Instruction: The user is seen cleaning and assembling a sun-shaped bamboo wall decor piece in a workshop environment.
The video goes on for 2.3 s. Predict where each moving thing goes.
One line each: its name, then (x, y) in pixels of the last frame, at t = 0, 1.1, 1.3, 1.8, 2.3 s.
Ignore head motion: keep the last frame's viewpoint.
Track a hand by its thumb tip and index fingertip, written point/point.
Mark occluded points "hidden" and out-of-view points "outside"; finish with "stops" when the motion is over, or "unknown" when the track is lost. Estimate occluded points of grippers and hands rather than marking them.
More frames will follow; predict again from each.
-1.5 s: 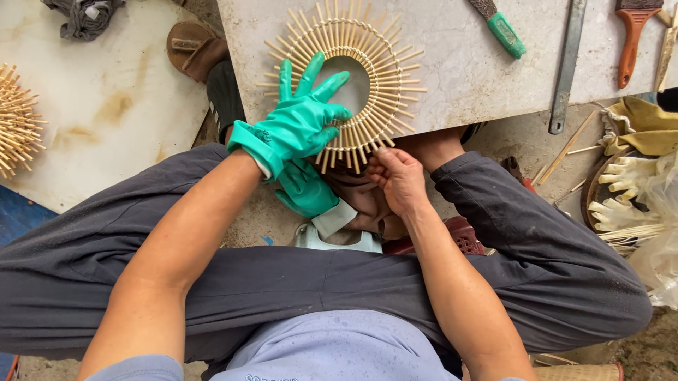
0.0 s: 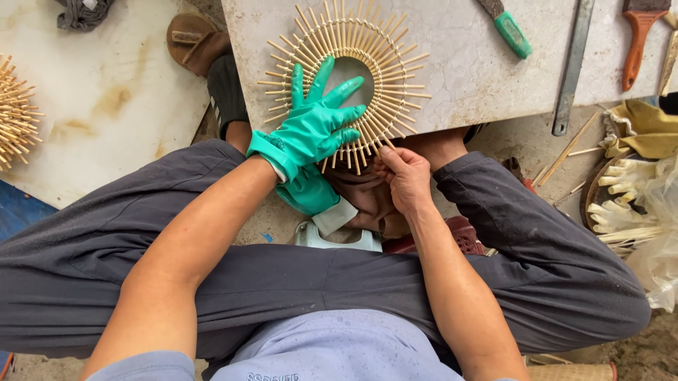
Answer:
right hand: (386, 150)/(382, 156) (386, 147)/(385, 150) (386, 150)/(382, 153) (387, 149)/(384, 153) (393, 142)/(389, 144)

